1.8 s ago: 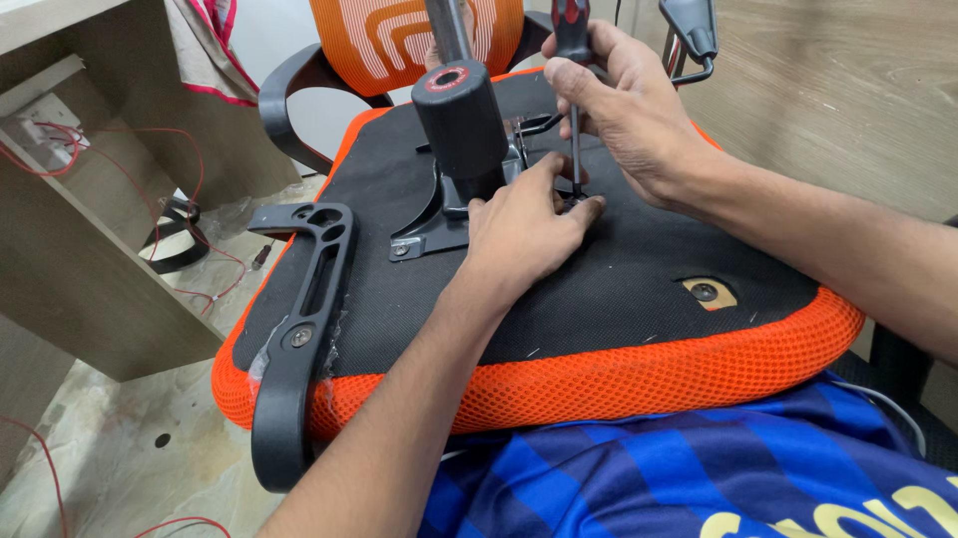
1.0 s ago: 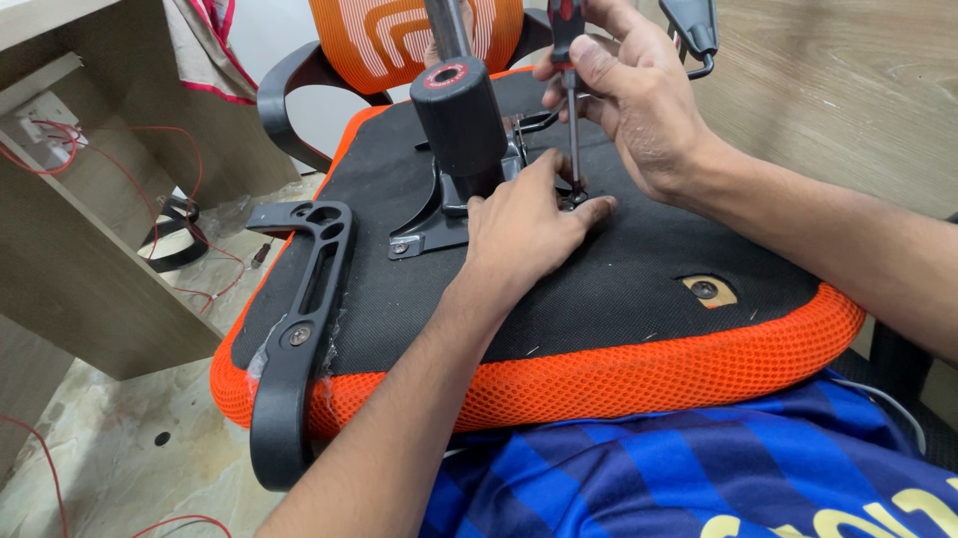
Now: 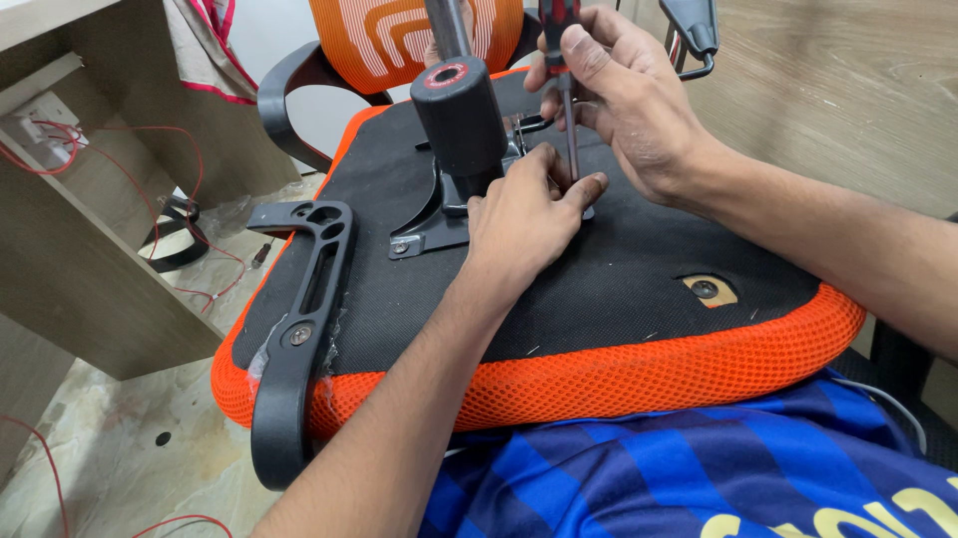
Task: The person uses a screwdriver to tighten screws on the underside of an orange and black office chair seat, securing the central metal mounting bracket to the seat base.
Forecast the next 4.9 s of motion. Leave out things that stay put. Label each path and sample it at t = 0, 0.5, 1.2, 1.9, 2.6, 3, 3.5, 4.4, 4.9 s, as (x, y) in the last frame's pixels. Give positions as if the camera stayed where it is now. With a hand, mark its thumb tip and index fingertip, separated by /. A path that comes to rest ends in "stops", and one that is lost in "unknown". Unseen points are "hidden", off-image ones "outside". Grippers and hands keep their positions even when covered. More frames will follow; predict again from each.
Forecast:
red and black screwdriver: (563, 60) (568, 54) (552, 57) (564, 55) (574, 48) (576, 50) (568, 56) (589, 45) (610, 41)
left hand: (598, 184)/(566, 200) (596, 181)/(566, 196) (600, 186)/(575, 194) (587, 165)/(575, 181) (584, 165)/(572, 178) (590, 173)/(570, 181) (596, 179)/(575, 184) (615, 197)/(571, 188) (535, 115)/(531, 155)
right hand: (574, 31)/(548, 45) (568, 39)/(559, 17) (570, 45)/(542, 12) (588, 35)/(549, 28) (559, 48)/(549, 38) (561, 56)/(551, 36) (583, 31)/(546, 34) (607, 15)/(576, 21) (564, 47)/(578, 43)

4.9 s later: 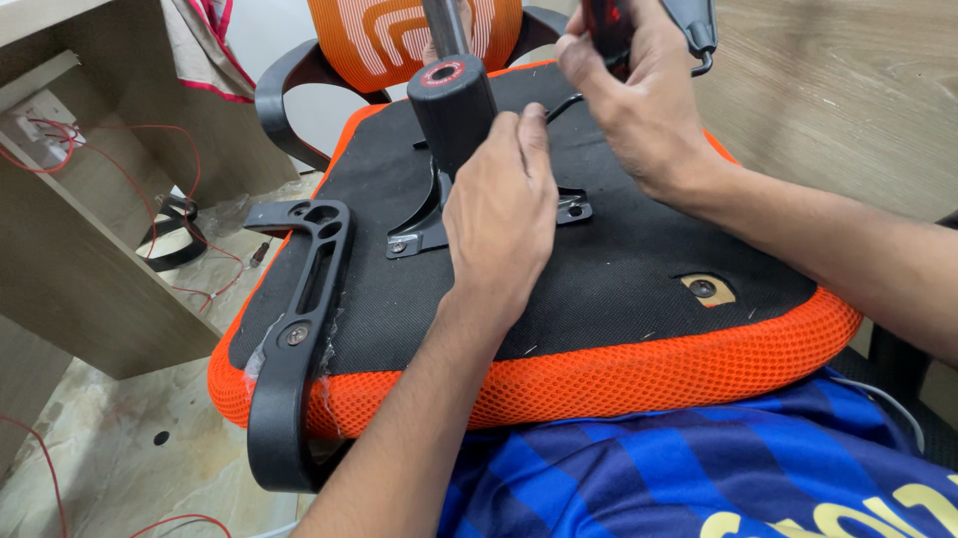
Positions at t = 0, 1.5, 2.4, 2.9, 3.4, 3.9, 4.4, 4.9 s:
red and black screwdriver: (611, 37) (498, 68) (364, 100) (368, 107) (362, 114) (356, 109) (352, 104) (359, 114)
left hand: (536, 111)/(532, 152) (268, 258)/(257, 296) (271, 236)/(262, 238) (366, 235)/(376, 215) (382, 226)/(387, 213) (393, 226)/(393, 225) (392, 216)/(405, 215) (390, 221)/(396, 216)
right hand: (565, 44)/(578, 39) (493, 114)/(470, 95) (340, 117)/(344, 84) (346, 137)/(349, 70) (343, 144)/(356, 67) (322, 114)/(322, 98) (335, 102)/(312, 83) (336, 138)/(358, 92)

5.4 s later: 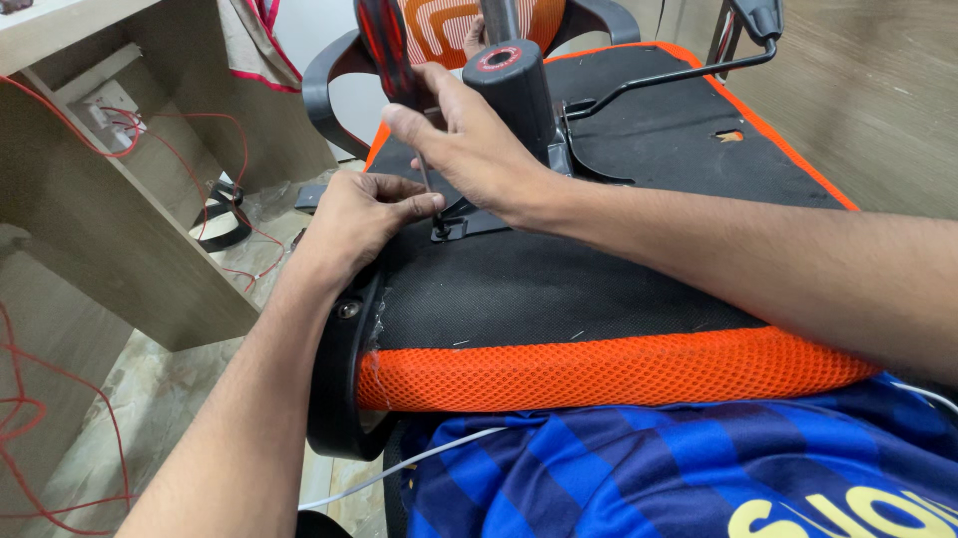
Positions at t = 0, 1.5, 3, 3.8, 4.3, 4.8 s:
right hand: (392, 114)/(387, 78) (382, 136)/(384, 116) (392, 127)/(391, 96) (387, 119)/(384, 112) (383, 124)/(376, 101) (382, 131)/(381, 110)

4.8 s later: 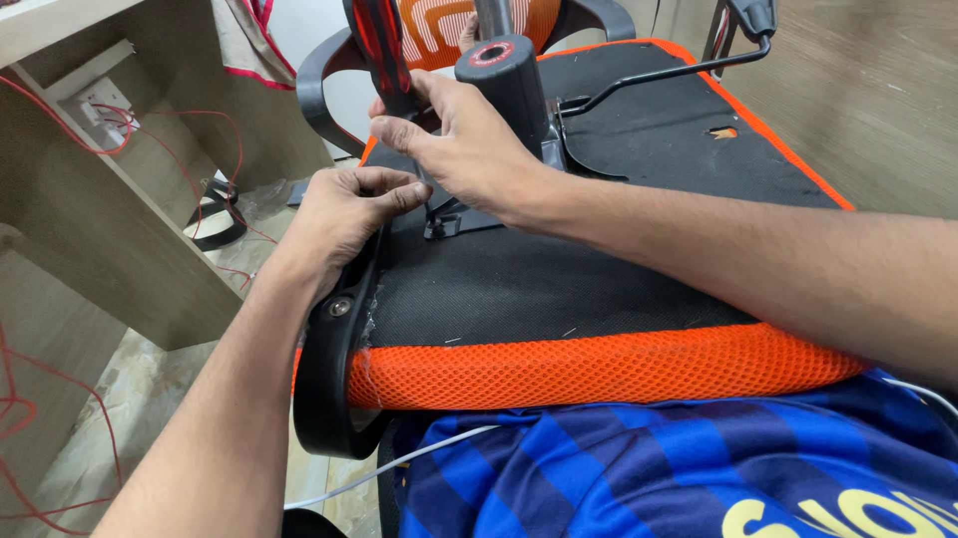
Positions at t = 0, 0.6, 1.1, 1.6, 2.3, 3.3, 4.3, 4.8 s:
left hand: (421, 195)/(420, 189) (432, 197)/(433, 191) (430, 195)/(434, 190) (426, 199)/(426, 195) (434, 201)/(425, 197) (436, 214)/(425, 214) (443, 225)/(427, 222) (450, 230)/(410, 230)
right hand: (378, 129)/(378, 107) (385, 114)/(382, 75) (398, 110)/(392, 83) (387, 108)/(392, 79) (383, 127)/(380, 96) (376, 126)/(385, 87) (397, 112)/(391, 83) (387, 117)/(397, 71)

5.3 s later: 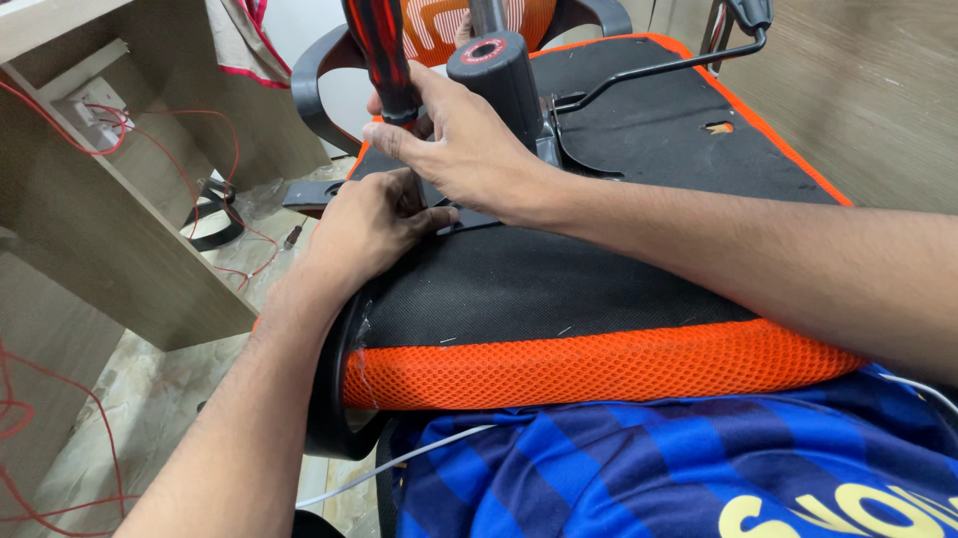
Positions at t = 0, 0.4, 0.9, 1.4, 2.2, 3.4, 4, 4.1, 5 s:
red and black screwdriver: (395, 96) (382, 95) (382, 92) (384, 90) (365, 89) (412, 36) (386, 99) (389, 99) (363, 127)
small dark metal screw: hidden hidden hidden hidden (429, 216) hidden hidden hidden (398, 143)
left hand: (452, 218)/(416, 218) (446, 213)/(441, 212) (443, 210)/(420, 208) (449, 220)/(422, 213) (438, 207)/(413, 217) (441, 194)/(408, 207) (417, 134)/(426, 152) (409, 134)/(417, 151) (373, 113)/(392, 157)
right hand: (372, 136)/(376, 96) (376, 126)/(371, 81) (380, 117)/(386, 65) (370, 125)/(372, 92) (382, 109)/(368, 77) (397, 68)/(397, 2) (405, 126)/(400, 76) (400, 125)/(400, 78) (387, 156)/(409, 144)

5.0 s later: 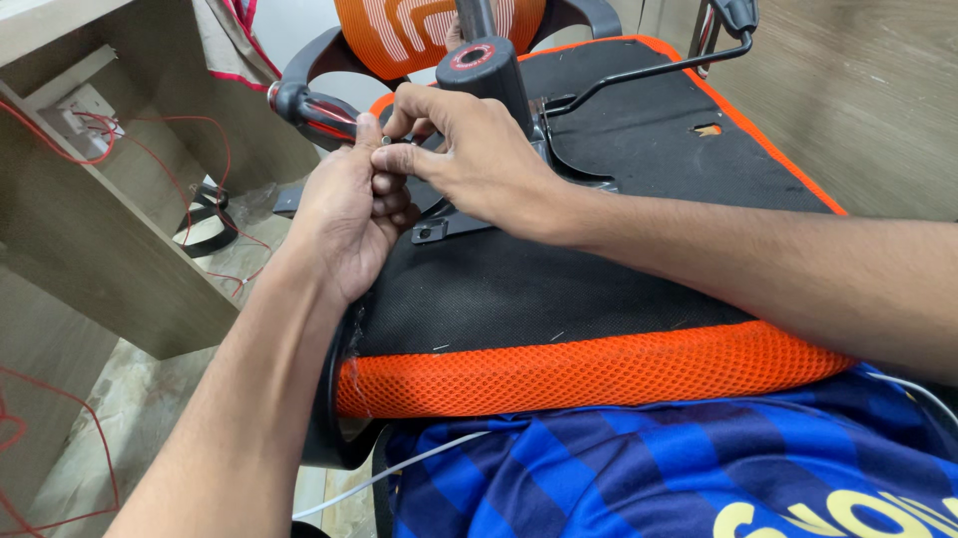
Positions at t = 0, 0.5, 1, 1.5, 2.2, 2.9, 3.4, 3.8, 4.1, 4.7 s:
red and black screwdriver: (352, 124) (366, 133) (459, 118) (470, 115) (475, 111) (473, 115) (480, 118) stops
small dark metal screw: (388, 140) (480, 119) (575, 96) (617, 162) (611, 184) (608, 184) (603, 184) (599, 184) stops
left hand: (362, 110)/(382, 155) (373, 115)/(408, 163) (465, 97)/(491, 127) (483, 92)/(500, 115) (483, 89)/(502, 115) (477, 87)/(502, 128) (481, 91)/(502, 131) stops
right hand: (377, 153)/(399, 142) (413, 136)/(427, 133) (587, 77)/(569, 95) (626, 162)/(613, 152) (620, 192)/(609, 170) (618, 183)/(600, 174) (601, 199)/(622, 177) (601, 186)/(594, 179) (597, 197)/(581, 161) (606, 194)/(605, 186)

